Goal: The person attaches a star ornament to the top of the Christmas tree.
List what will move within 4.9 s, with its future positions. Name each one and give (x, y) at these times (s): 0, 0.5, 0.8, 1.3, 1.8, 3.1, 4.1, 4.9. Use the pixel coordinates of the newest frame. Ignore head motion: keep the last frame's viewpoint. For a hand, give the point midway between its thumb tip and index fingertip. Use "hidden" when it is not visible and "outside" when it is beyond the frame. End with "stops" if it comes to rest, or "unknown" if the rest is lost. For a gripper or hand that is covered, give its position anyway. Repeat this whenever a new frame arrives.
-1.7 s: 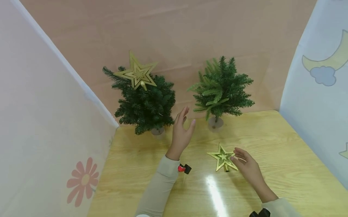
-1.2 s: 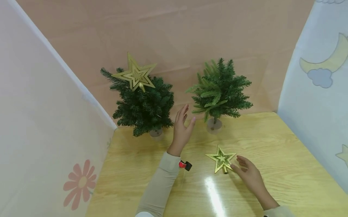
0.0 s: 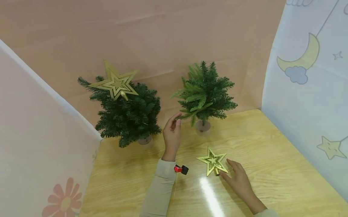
left hand: (183, 117) (182, 119) (181, 121) (181, 123) stops

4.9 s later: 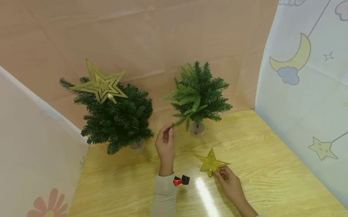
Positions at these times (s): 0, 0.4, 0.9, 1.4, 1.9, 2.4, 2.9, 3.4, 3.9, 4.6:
gold star tree topper: (211, 162) (211, 162) (211, 162) (213, 156) (216, 148) (217, 143) (217, 139) (217, 135) (217, 125) (219, 101)
right hand: (219, 174) (219, 175) (219, 174) (222, 168) (225, 161) (226, 155) (227, 151) (227, 146) (227, 135) (232, 112)

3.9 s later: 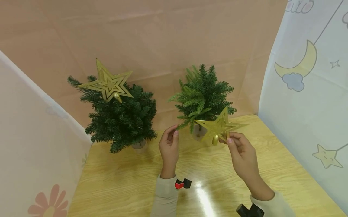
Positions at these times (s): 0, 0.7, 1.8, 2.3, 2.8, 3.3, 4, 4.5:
gold star tree topper: (221, 127) (224, 104) (223, 71) (224, 60) (225, 47) (221, 44) (216, 54) (216, 58)
right hand: (231, 138) (237, 115) (233, 84) (234, 71) (234, 60) (231, 56) (228, 64) (226, 67)

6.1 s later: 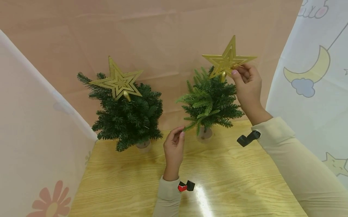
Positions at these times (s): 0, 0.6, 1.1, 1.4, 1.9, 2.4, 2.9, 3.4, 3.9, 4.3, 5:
right hand: (239, 65) (237, 62) (238, 61) (233, 64) (233, 65) (233, 66) (234, 67) (234, 68) (234, 69) (233, 72) (228, 75)

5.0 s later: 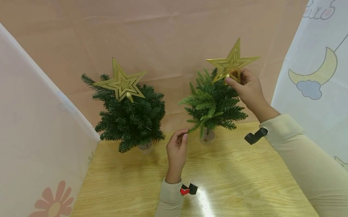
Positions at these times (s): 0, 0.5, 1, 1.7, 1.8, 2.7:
right hand: (232, 76) (232, 76) (233, 75) (240, 70) stops

